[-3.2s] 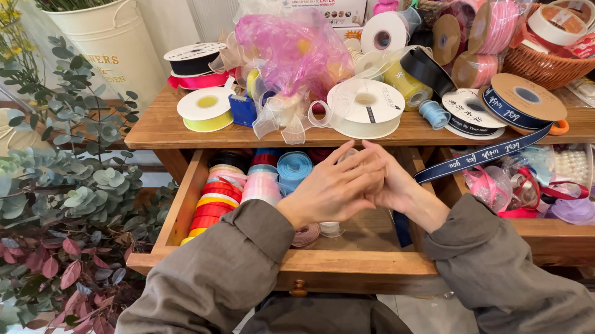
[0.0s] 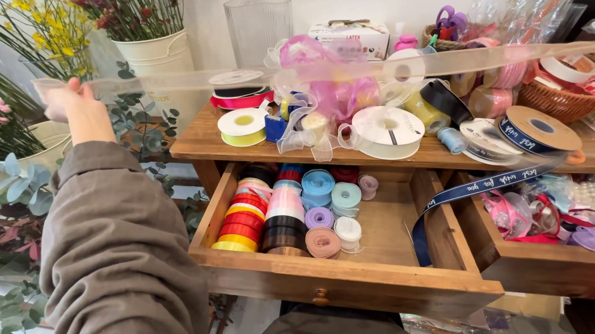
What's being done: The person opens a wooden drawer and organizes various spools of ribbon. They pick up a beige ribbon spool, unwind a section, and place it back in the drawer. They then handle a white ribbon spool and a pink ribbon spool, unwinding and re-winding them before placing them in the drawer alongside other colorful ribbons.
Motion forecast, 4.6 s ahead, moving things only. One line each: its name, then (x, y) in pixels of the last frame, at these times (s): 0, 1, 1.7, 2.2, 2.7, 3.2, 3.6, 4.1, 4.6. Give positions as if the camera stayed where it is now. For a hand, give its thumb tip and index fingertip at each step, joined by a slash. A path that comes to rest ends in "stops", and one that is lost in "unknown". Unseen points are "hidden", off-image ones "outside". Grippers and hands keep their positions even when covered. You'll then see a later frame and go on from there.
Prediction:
beige sheer ribbon roll: (316, 72) (411, 165) (391, 146) (395, 141) (386, 150) (393, 143) stops
left hand: (61, 97)/(71, 94) (236, 135)/(224, 161) (355, 155)/(355, 138) (351, 160)/(352, 149) (366, 171)/(365, 167) (363, 164)/(361, 166) (355, 127)/(359, 127) (381, 149)/(372, 156) (390, 161)/(378, 164)
right hand: (524, 114)/(524, 87) (431, 166)/(398, 147) (412, 137)/(377, 143) (408, 133)/(387, 137) (401, 144)/(381, 149) (403, 137)/(387, 137) (386, 148)/(398, 129) (385, 156)/(395, 129) (401, 140)/(395, 127)

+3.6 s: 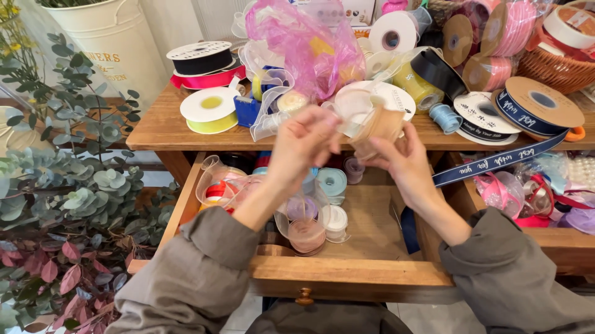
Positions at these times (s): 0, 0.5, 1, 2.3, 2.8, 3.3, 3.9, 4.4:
beige sheer ribbon roll: (377, 132) (375, 130) (376, 132) (366, 181) (372, 154) (385, 133) (379, 140) (389, 136)
left hand: (338, 119)/(343, 118) (368, 140)/(358, 148) (377, 154)/(365, 157) (369, 167)/(360, 163) (366, 183)/(365, 190) (354, 160)/(357, 159) (371, 169)/(360, 171) (377, 179)/(365, 177)
right hand: (373, 138)/(386, 114) (372, 147)/(383, 115) (390, 129)/(383, 112) (362, 160)/(359, 146) (378, 143)/(360, 151) (398, 127)/(383, 127) (388, 135)/(381, 129) (410, 122)/(388, 131)

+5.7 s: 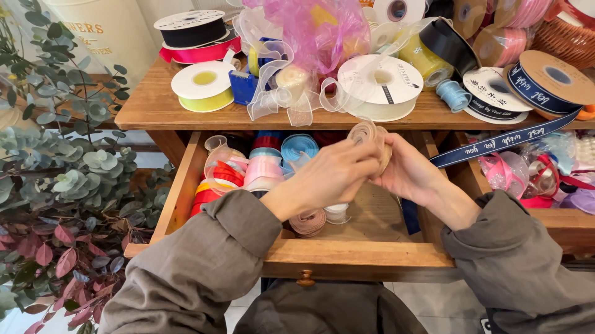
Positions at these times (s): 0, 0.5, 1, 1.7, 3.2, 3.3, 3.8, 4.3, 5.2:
beige sheer ribbon roll: (370, 144) (383, 146) (378, 167) (364, 155) (391, 130) (388, 134) (381, 190) (376, 177) (398, 140)
left hand: (368, 169)/(371, 179) (379, 210)/(388, 194) (396, 200)/(396, 127) (369, 130)/(364, 118) (350, 152)/(357, 151) (347, 147)/(351, 146) (356, 175)/(358, 163) (348, 151)/(346, 141) (351, 122)/(357, 142)
right hand: (379, 132)/(360, 142) (393, 128)/(369, 131) (380, 152)/(356, 145) (378, 130)/(363, 127) (394, 128)/(393, 112) (391, 133)/(388, 115) (377, 175)/(348, 162) (375, 164)/(348, 162) (395, 136)/(372, 148)

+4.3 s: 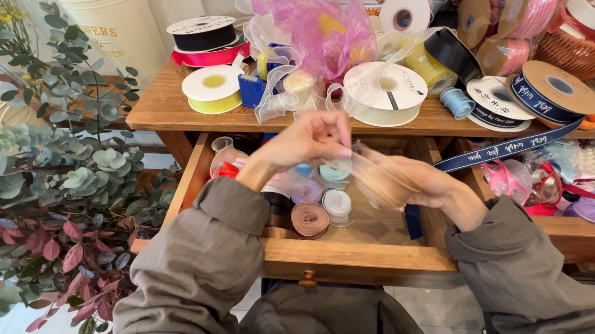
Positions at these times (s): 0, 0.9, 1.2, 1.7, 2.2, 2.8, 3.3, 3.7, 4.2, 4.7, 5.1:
beige sheer ribbon roll: (381, 181) (403, 146) (396, 152) (381, 148) (399, 143) (425, 126) (384, 171) (396, 177) (416, 158) (379, 160) (357, 145)
left hand: (354, 155)/(353, 145) (357, 127)/(363, 146) (391, 179)/(373, 145) (366, 137)/(375, 132) (370, 136)/(393, 152) (380, 152)/(381, 174) (336, 101)/(345, 119) (359, 123)/(375, 124) (358, 144)/(348, 128) (397, 160)/(400, 128) (368, 139)/(375, 116)
right hand: (380, 168)/(353, 166) (400, 142)/(377, 153) (397, 149)/(381, 165) (381, 150)/(377, 113) (402, 134)/(374, 128) (424, 133)/(421, 118) (390, 181)/(360, 146) (408, 182)/(388, 114) (443, 151)/(391, 153) (385, 162)/(396, 145) (398, 141)/(396, 130)

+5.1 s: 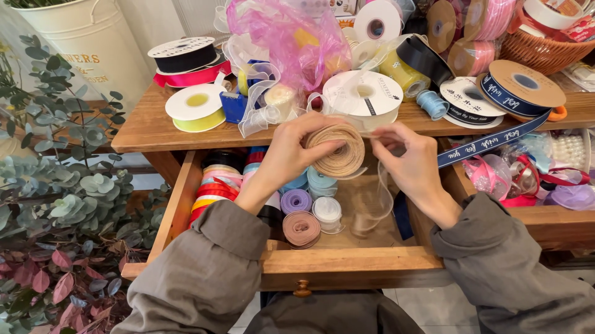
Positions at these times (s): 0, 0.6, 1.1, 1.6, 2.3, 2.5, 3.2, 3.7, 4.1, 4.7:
beige sheer ribbon roll: (336, 150) (327, 130) (333, 135) (363, 139) (331, 141) (333, 141) (358, 134) (351, 164) (346, 156) (324, 139)
left hand: (344, 144)/(348, 122) (326, 118)/(323, 98) (322, 124)/(319, 109) (357, 138)/(341, 118) (334, 124)/(335, 115) (329, 123)/(330, 119) (343, 132)/(335, 135) (356, 161)/(356, 136) (343, 138)/(346, 131) (325, 119)/(321, 118)
right hand: (376, 144)/(372, 134) (369, 149)/(372, 145) (348, 161)/(354, 149) (374, 140)/(369, 128) (360, 153)/(362, 151) (360, 155)/(357, 148) (355, 152)/(363, 117) (362, 144)/(345, 150) (370, 138)/(355, 132) (365, 144)/(356, 134)

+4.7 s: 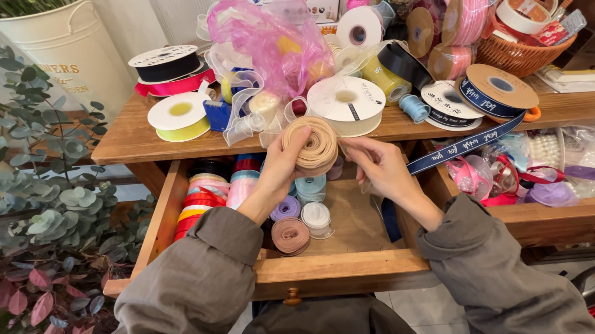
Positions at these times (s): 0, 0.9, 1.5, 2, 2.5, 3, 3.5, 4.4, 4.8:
beige sheer ribbon roll: (310, 146) (324, 139) (331, 136) (330, 136) (350, 151) (331, 147) (323, 162) (334, 198) (339, 214)
left hand: (309, 126)/(306, 125) (308, 125)/(298, 122) (327, 148)/(307, 129) (355, 166)/(322, 102) (333, 165)/(332, 135) (328, 165)/(329, 121) (320, 183)/(328, 147) (366, 223)/(369, 150) (307, 186)/(312, 184)
right hand: (350, 149)/(341, 140) (333, 165)/(338, 158) (354, 151)/(350, 147) (346, 156)/(331, 144) (352, 156)/(338, 157) (341, 172)/(325, 177) (347, 165)/(338, 168) (338, 174)/(318, 176) (336, 222)/(321, 200)

